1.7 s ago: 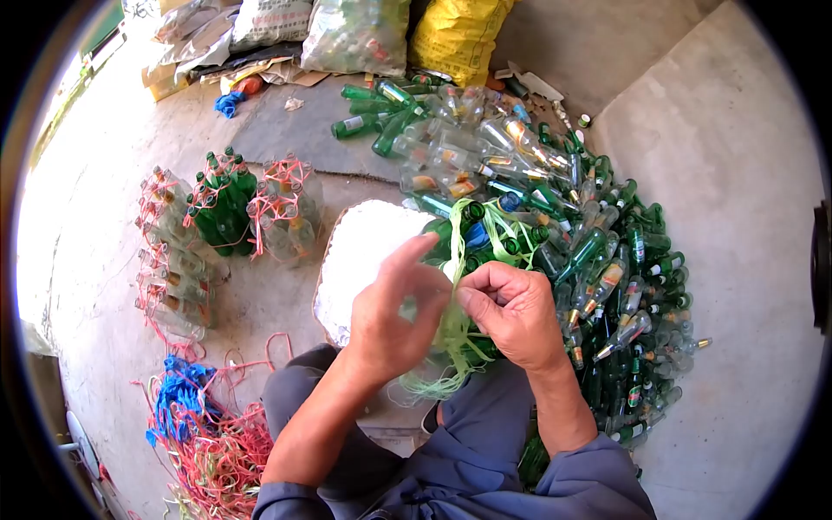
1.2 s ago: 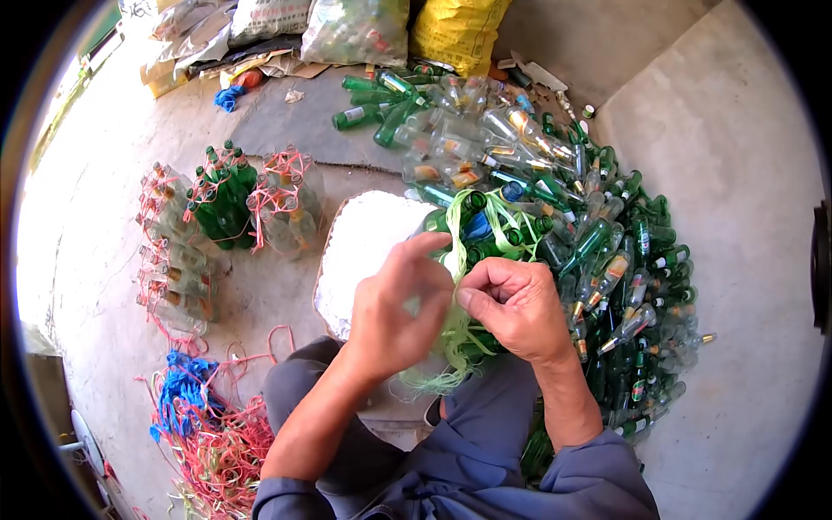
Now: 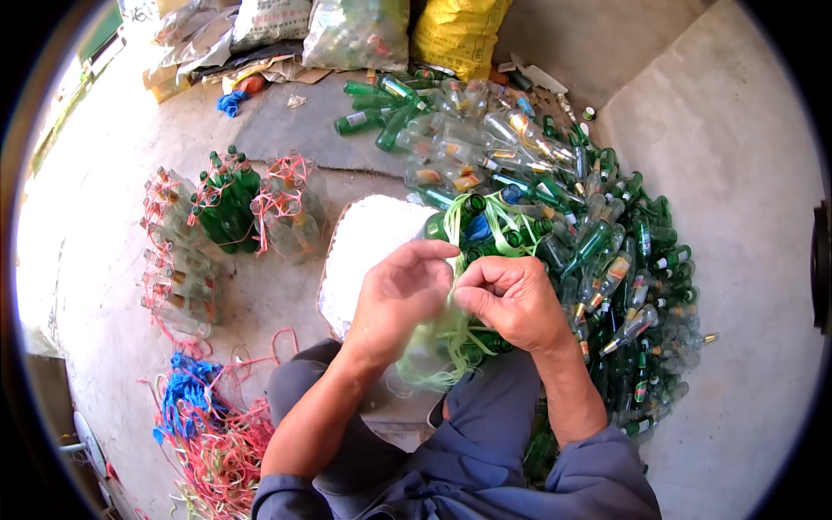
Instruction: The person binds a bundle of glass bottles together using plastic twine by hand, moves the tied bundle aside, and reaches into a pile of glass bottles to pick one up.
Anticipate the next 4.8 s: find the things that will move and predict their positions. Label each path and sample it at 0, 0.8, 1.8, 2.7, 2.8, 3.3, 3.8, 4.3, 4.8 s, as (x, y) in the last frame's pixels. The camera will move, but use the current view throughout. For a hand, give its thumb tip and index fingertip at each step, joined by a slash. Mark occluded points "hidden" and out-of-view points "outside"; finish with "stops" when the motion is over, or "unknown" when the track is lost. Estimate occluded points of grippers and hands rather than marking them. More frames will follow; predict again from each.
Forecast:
left hand: (448, 294)/(451, 248) (450, 305)/(455, 257) (453, 293)/(442, 257) (450, 305)/(446, 270) (449, 302)/(446, 270) (447, 306)/(445, 271) (444, 304)/(442, 269) (455, 297)/(435, 252) (455, 300)/(437, 245)
right hand: (456, 293)/(459, 298) (463, 305)/(468, 308) (462, 303)/(460, 308) (467, 314)/(469, 316) (467, 310)/(469, 313) (465, 316)/(466, 322) (466, 314)/(466, 320) (473, 307)/(471, 310) (467, 301)/(467, 303)

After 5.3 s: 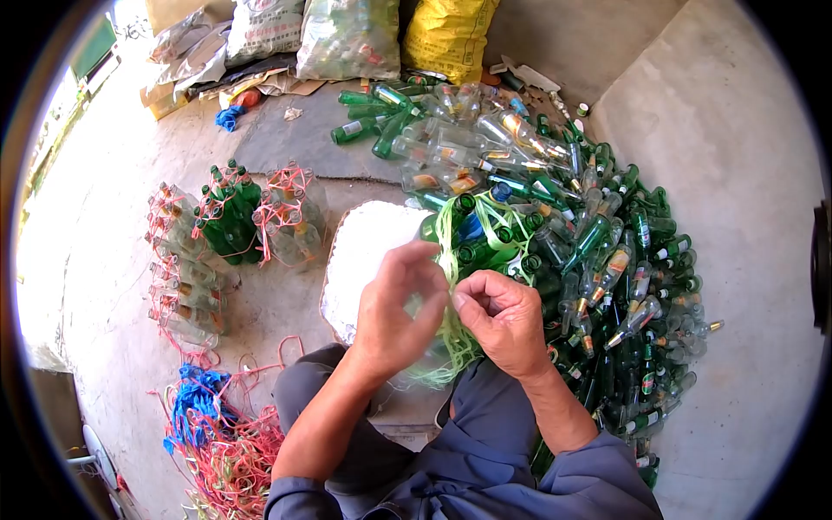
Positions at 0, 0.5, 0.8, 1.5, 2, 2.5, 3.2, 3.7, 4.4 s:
light green plastic twine: (450, 299) (450, 299) (449, 299) (448, 311) (453, 303) (447, 306) (451, 314) (449, 317) (430, 336)
left hand: (439, 294)/(430, 248) (438, 296)/(434, 263) (438, 293)/(433, 266) (386, 251)/(381, 234) (446, 312)/(441, 283) (439, 306)/(440, 280) (436, 312)/(442, 287) (432, 304)/(439, 290) (400, 293)/(404, 264)
right hand: (456, 299)/(456, 299) (455, 302)/(458, 304) (453, 305)/(455, 311) (466, 315)/(466, 322) (454, 316)/(451, 313) (454, 315)/(460, 295) (462, 308)/(462, 309) (461, 303)/(463, 310) (454, 347)/(459, 353)

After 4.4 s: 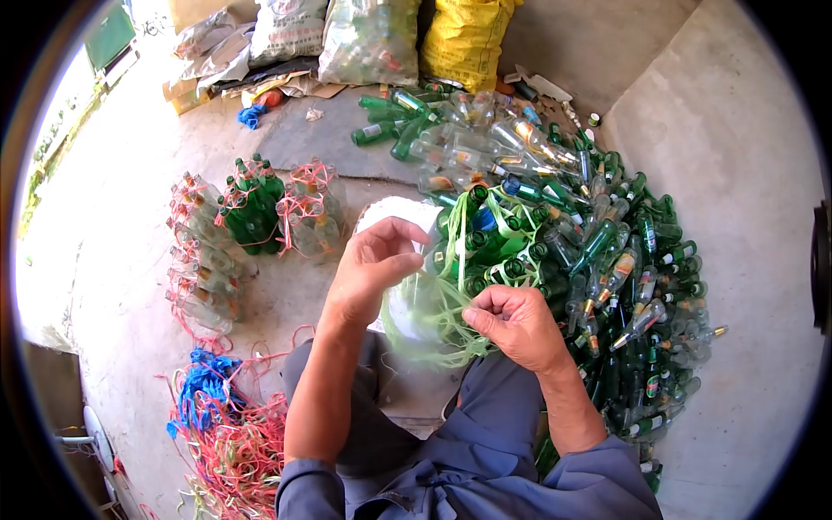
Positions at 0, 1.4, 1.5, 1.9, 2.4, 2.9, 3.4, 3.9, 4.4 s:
light green plastic twine: (445, 302) (421, 342) (430, 339) (444, 332) (431, 335) (434, 331) (439, 333) (429, 341) (414, 337)
left hand: (421, 259)/(424, 237) (395, 265)/(394, 252) (397, 266)/(398, 254) (407, 273)/(410, 267) (369, 260)/(373, 247) (385, 252)/(387, 244) (396, 249)/(397, 243) (372, 250)/(373, 245) (320, 318)/(315, 288)
right hand: (466, 314)/(470, 321) (438, 408)/(449, 412) (445, 408)/(455, 415) (463, 421)/(475, 426) (455, 423)/(463, 421) (431, 439)/(441, 437) (442, 415)/(446, 417) (479, 415)/(484, 421) (475, 407)/(471, 382)

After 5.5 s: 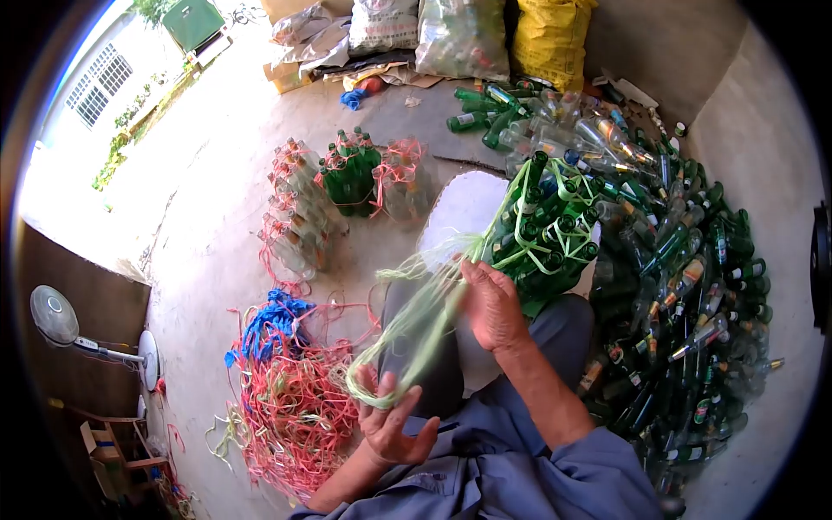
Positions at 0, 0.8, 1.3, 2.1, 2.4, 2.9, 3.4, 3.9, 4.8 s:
light green plastic twine: (429, 302) (485, 292) (473, 286) (471, 264) (477, 269) (483, 268) (482, 275) (487, 281) (494, 298)
left hand: (430, 419)/(416, 388) (500, 267)/(491, 226) (453, 263)/(454, 266) (336, 263)/(338, 266) (341, 267)/(343, 269) (340, 268)/(344, 272) (350, 278)/(352, 282) (351, 266)/(355, 272) (389, 267)/(388, 254)
right hand: (468, 266)/(455, 259) (491, 298)/(478, 296) (499, 303)/(484, 296) (523, 315)/(509, 316) (522, 328)/(511, 335) (554, 342)/(542, 344) (549, 359)/(536, 367) (545, 370)/(547, 369) (445, 429)/(448, 418)

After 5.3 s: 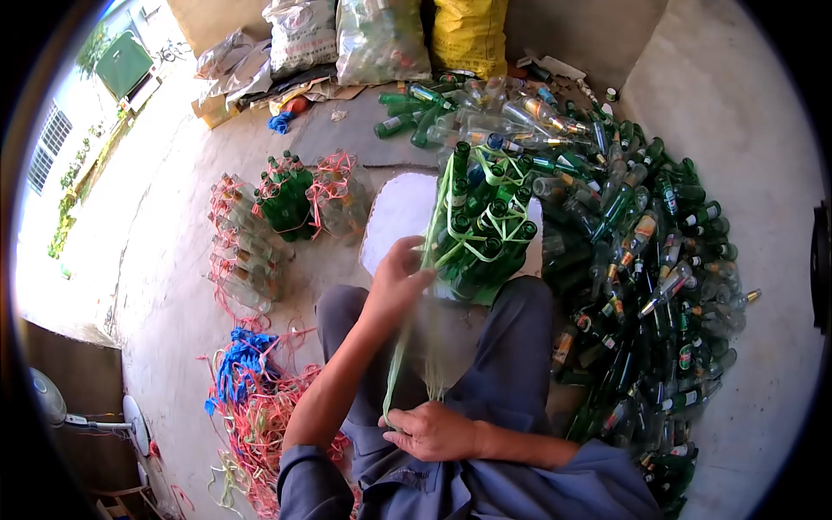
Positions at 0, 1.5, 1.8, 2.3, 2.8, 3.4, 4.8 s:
light green plastic twine: (424, 292) (433, 291) (441, 264) (448, 251) (443, 244) (452, 242) (473, 264)
left hand: (434, 272)/(423, 245) (430, 352)/(441, 356) (427, 343)/(426, 333) (439, 216)/(439, 211) (438, 209)/(437, 201) (440, 197)/(443, 189) (467, 229)/(470, 222)
right hand: (388, 441)/(392, 427) (438, 278)/(425, 269) (441, 269)/(426, 269) (433, 274)/(422, 281) (421, 273)/(414, 277) (429, 273)/(421, 268) (473, 203)/(482, 195)

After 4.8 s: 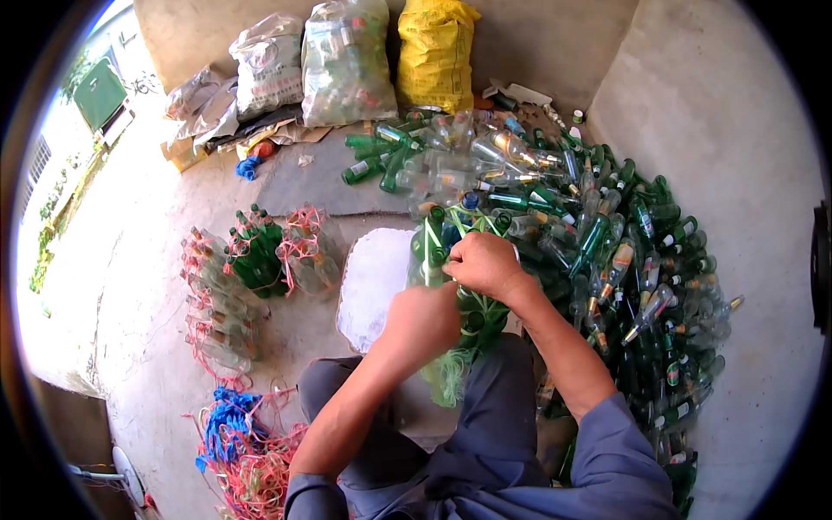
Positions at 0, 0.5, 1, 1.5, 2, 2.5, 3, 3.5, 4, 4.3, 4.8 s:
light green plastic twine: (455, 338) (428, 322) (424, 318) (414, 332) (415, 331) (418, 328) (420, 321) (409, 293) (391, 290) (396, 293) (398, 234)
left hand: (447, 307)/(450, 298) (412, 304)/(417, 292) (419, 295)/(418, 298) (433, 286)/(415, 300) (430, 288)/(428, 298) (427, 290)/(429, 290) (423, 291)/(422, 293) (380, 260)/(385, 261) (356, 236)/(352, 245) (380, 246)/(377, 235) (398, 181)/(395, 195)
right hand: (450, 272)/(459, 261) (437, 271)/(432, 247) (449, 270)/(451, 256) (435, 288)/(444, 284) (434, 282)/(437, 281) (441, 253)/(448, 263) (436, 245)/(444, 253) (441, 236)/(444, 241) (479, 221)/(477, 221) (485, 198)/(483, 179) (456, 243)/(461, 190)

